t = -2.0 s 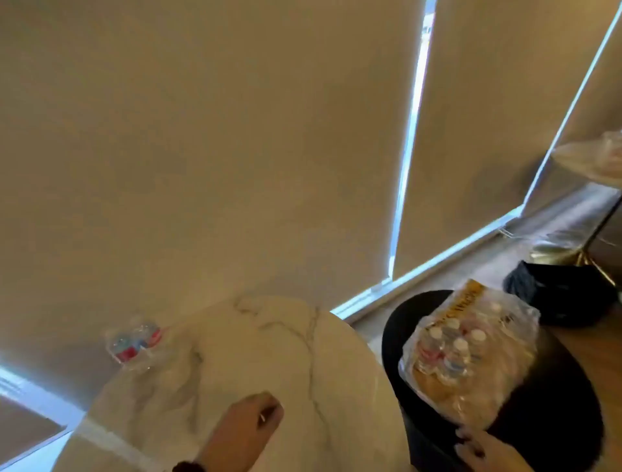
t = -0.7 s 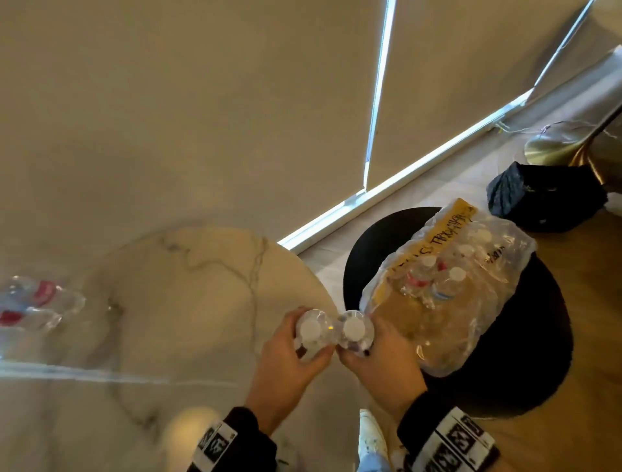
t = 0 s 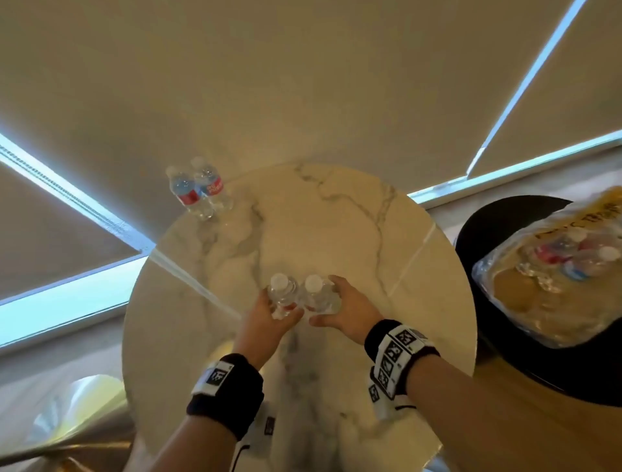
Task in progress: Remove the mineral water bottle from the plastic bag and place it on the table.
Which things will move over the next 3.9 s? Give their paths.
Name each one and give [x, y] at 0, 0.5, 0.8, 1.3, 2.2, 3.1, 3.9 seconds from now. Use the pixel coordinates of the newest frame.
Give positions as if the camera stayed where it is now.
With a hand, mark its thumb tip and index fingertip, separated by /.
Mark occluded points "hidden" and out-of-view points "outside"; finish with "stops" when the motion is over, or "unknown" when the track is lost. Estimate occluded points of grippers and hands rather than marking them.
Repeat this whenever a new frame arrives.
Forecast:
small water bottle: [556, 249] [556, 249] [563, 248] [549, 254] [292, 325] hidden hidden
small water bottle: [588, 265] [588, 265] [589, 265] [590, 270] [326, 322] hidden hidden
small water bottle: hidden hidden hidden hidden hidden [577, 236] [591, 244]
small water bottle: hidden hidden hidden hidden hidden [590, 254] [589, 270]
left hand: [300, 314]/[284, 296] [498, 306]/[488, 303] [601, 252]/[583, 233] [590, 258]/[573, 229] [310, 343]/[289, 317] [589, 244]/[579, 242] [603, 240]/[594, 241]
right hand: [309, 322]/[328, 280] [565, 273]/[555, 289] [569, 268]/[581, 269] [573, 274]/[586, 272] [312, 349]/[325, 320] [586, 253]/[583, 262] [573, 273]/[575, 273]

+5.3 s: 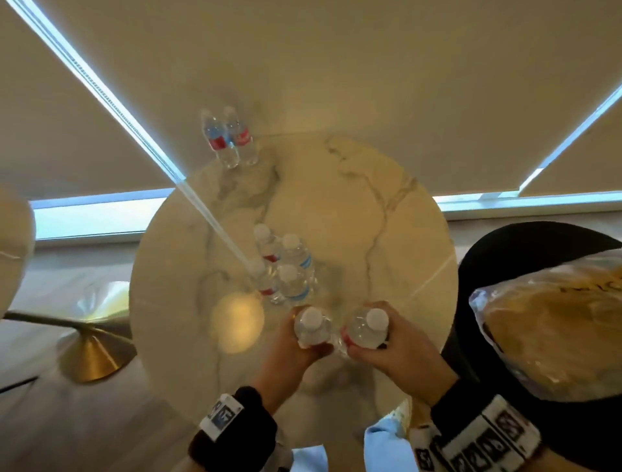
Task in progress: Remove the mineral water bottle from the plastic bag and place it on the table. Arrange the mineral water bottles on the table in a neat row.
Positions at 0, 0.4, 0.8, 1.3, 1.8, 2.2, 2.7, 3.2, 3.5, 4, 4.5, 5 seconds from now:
small water bottle: [268, 245] [268, 245] [268, 245] [268, 245] [268, 245] [268, 245] [268, 245] [268, 245] [268, 245] [268, 245] [264, 244] [262, 189]
small water bottle: [296, 255] [296, 255] [296, 255] [296, 255] [296, 255] [296, 255] [296, 255] [296, 255] [296, 255] [296, 255] [294, 249] [298, 190]
small water bottle: [313, 327] [251, 312] stops
small water bottle: [366, 328] [286, 313] stops
small water bottle: hidden hidden hidden hidden [617, 301] [603, 314] [579, 335] [376, 259] [335, 284] [330, 290] stops
small water bottle: hidden hidden hidden hidden outside outside [619, 332] [451, 271] [365, 273] [358, 274] stops
clear plastic bag with yellow tape: [559, 326] [559, 326] [559, 326] [555, 329] [533, 330] [540, 332] [548, 334] stops
left hand: [335, 349]/[321, 315] [269, 328]/[252, 301] [330, 357]/[316, 360] [597, 310]/[582, 308] [614, 296]/[586, 290] unknown
right hand: [345, 351]/[356, 320] [260, 327]/[287, 300] [384, 323]/[390, 315] [613, 314]/[607, 324] outside unknown

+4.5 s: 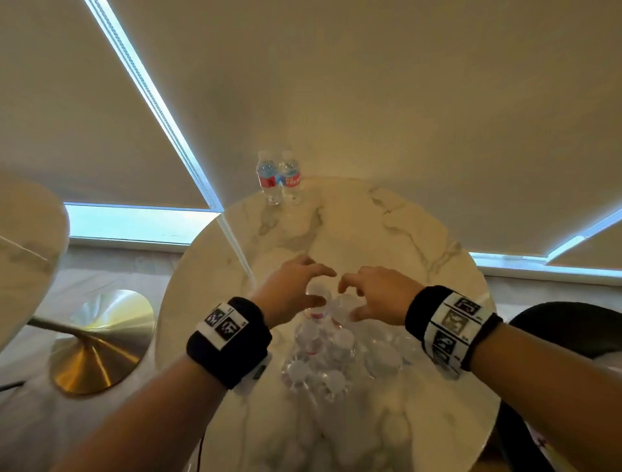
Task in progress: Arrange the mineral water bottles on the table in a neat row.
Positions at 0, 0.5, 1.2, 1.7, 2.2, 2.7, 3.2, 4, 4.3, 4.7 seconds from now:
small water bottle: [317, 300] [315, 236] [312, 183] [309, 169] stops
small water bottle: [345, 308] [350, 242] [331, 177] [331, 172] stops
small water bottle: [309, 337] [309, 337] [309, 337] [309, 337] [308, 328] [271, 208] [272, 195] [269, 192] stops
small water bottle: [340, 345] [340, 345] [340, 345] [340, 345] [338, 336] [300, 205] [293, 195] [289, 190] stops
left hand: [324, 300]/[334, 274] [324, 226]/[320, 214] [318, 164]/[309, 158] [319, 222]/[318, 219] [313, 333]/[319, 315] [272, 192]/[273, 183] [272, 174]/[270, 164] [268, 183]/[263, 161] [289, 247]/[289, 239] [307, 392]/[310, 362]
right hand: [347, 316]/[341, 290] [357, 227]/[344, 223] [339, 165]/[325, 157] [321, 243]/[321, 233] [337, 341]/[329, 325] [299, 187]/[292, 186] [279, 175]/[290, 169] [286, 189]/[298, 173] [318, 279]/[320, 264] [328, 406]/[316, 377]

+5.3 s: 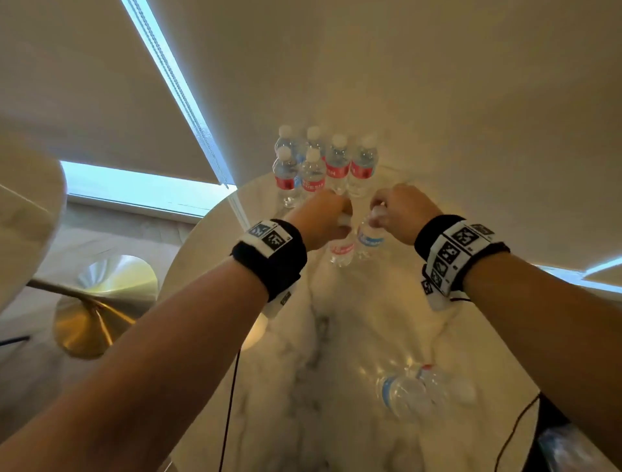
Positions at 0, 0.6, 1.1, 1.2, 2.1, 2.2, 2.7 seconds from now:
small water bottle: [341, 243] [337, 195] [338, 194] [338, 193] [337, 183] stops
small water bottle: [370, 234] [361, 192] [364, 194] [363, 194] [361, 187] stops
small water bottle: [405, 395] [405, 395] [405, 395] [405, 395] [405, 397] [410, 391] [398, 232]
small water bottle: [442, 385] [442, 385] [442, 385] [442, 385] [453, 384] [449, 387] [429, 234]
left hand: [350, 226]/[348, 215] [344, 171]/[340, 163] [343, 170]/[340, 161] [344, 172]/[343, 159] [426, 443]/[431, 392] [427, 433]/[432, 394] [407, 220]/[420, 209]
right hand: [369, 224]/[374, 213] [365, 180]/[362, 165] [381, 174]/[363, 174] [379, 176]/[361, 175] [443, 401]/[438, 378] [446, 414]/[438, 382] [443, 217]/[449, 209]

